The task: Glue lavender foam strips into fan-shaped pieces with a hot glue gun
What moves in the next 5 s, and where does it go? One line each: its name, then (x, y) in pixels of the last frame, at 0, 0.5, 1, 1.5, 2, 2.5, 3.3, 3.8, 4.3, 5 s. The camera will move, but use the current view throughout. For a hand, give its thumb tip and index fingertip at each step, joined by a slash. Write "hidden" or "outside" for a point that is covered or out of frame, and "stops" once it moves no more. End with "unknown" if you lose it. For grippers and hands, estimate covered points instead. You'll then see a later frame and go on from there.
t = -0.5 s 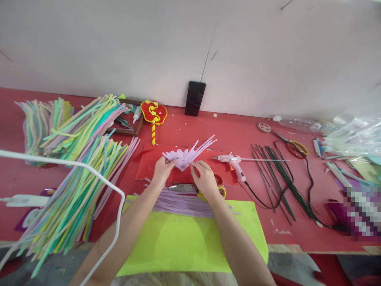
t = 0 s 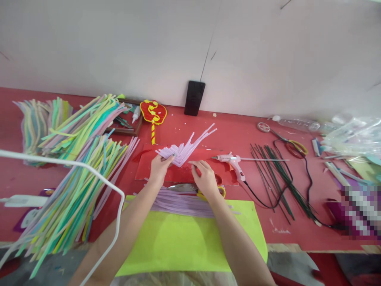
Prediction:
lavender fan-shaped strip piece: (183, 153) (184, 149) (184, 149) (189, 153) (187, 151) (193, 152) (192, 157) (191, 158) stops
left hand: (176, 156)/(172, 152) (174, 153)/(171, 149) (175, 153)/(171, 149) (181, 157)/(177, 152) (177, 155)/(173, 151) (184, 156)/(180, 152) (186, 160)/(181, 155) (180, 157)/(177, 155) (180, 156)/(177, 153) (170, 154)/(165, 148)
right hand: (195, 166)/(188, 164) (198, 165)/(194, 157) (201, 161)/(197, 168) (195, 164)/(193, 170) (215, 156)/(212, 161) (226, 153)/(223, 156) (239, 154)/(232, 158) (234, 153)/(224, 159) (225, 153)/(221, 158) (233, 163)/(235, 167)

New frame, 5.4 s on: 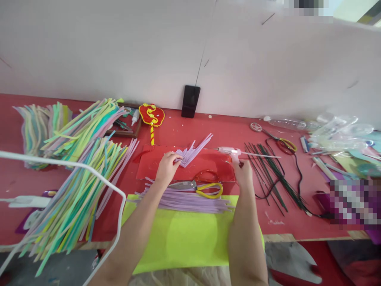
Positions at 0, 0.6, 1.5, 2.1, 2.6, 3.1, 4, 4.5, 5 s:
pink hot glue gun: (233, 153) (212, 153) (206, 157) (204, 157) (204, 157) (205, 157) (205, 157) (207, 156) (213, 154)
right hand: (233, 157)/(236, 163) (209, 161)/(215, 158) (207, 167)/(211, 161) (209, 166)/(209, 160) (209, 165)/(209, 160) (210, 165)/(209, 160) (208, 165)/(210, 160) (210, 166)/(212, 160) (212, 164)/(217, 158)

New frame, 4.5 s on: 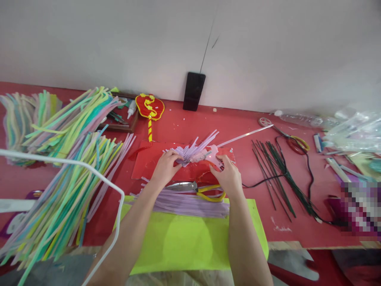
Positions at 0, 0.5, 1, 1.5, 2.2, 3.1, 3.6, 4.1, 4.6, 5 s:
pink hot glue gun: (210, 156) (216, 153) (217, 153) (217, 153) (218, 154) (218, 153) (218, 153) (218, 153) (225, 153) (225, 159)
right hand: (212, 166)/(215, 159) (215, 164)/(221, 158) (214, 164)/(221, 158) (215, 164)/(221, 158) (215, 164)/(221, 158) (215, 164)/(221, 158) (215, 164)/(221, 158) (215, 165)/(221, 158) (221, 162)/(228, 158) (221, 167)/(231, 163)

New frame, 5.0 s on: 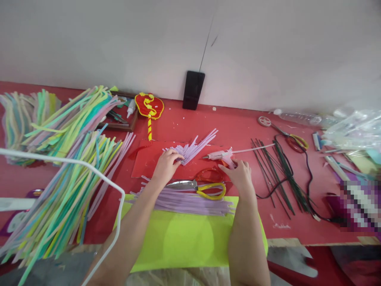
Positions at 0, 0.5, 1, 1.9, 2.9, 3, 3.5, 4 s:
right hand: (220, 166)/(230, 161) (203, 162)/(198, 159) (205, 165)/(198, 166) (204, 166)/(196, 166) (193, 176)/(182, 170) stops

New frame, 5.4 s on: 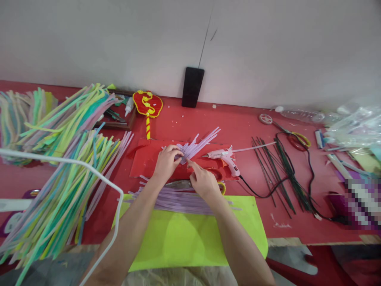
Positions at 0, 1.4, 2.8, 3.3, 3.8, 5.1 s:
left hand: (179, 158)/(183, 157) (178, 160)/(182, 158) (168, 151)/(166, 147) (169, 148)/(163, 139) (167, 148)/(162, 138) (161, 145)/(164, 143)
right hand: (194, 174)/(187, 161) (193, 174)/(186, 161) (196, 172)/(189, 172) (200, 169)/(193, 168) (208, 164)/(200, 163) (190, 198)/(186, 199)

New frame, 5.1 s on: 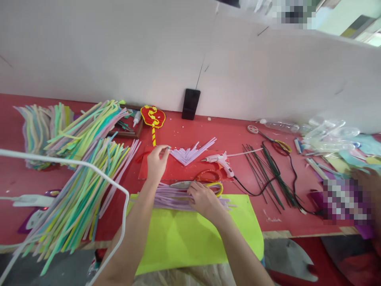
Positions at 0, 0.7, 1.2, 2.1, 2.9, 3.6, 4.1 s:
single lavender strip: hidden (194, 169) (191, 161) (230, 152) (192, 153) (191, 149) (191, 149)
single lavender strip: hidden (192, 175) (191, 168) (179, 186) hidden hidden hidden
left hand: (168, 150)/(170, 148) (163, 147)/(165, 146) (187, 162)/(187, 165) (188, 185)/(187, 185) (180, 151)/(178, 153) (175, 150)/(174, 152) (176, 151)/(175, 152)
right hand: (193, 197)/(189, 197) (195, 172)/(197, 173) (194, 165)/(194, 167) (226, 150)/(223, 152) (215, 150)/(212, 155) (229, 151)/(223, 161) (227, 157)/(222, 156)

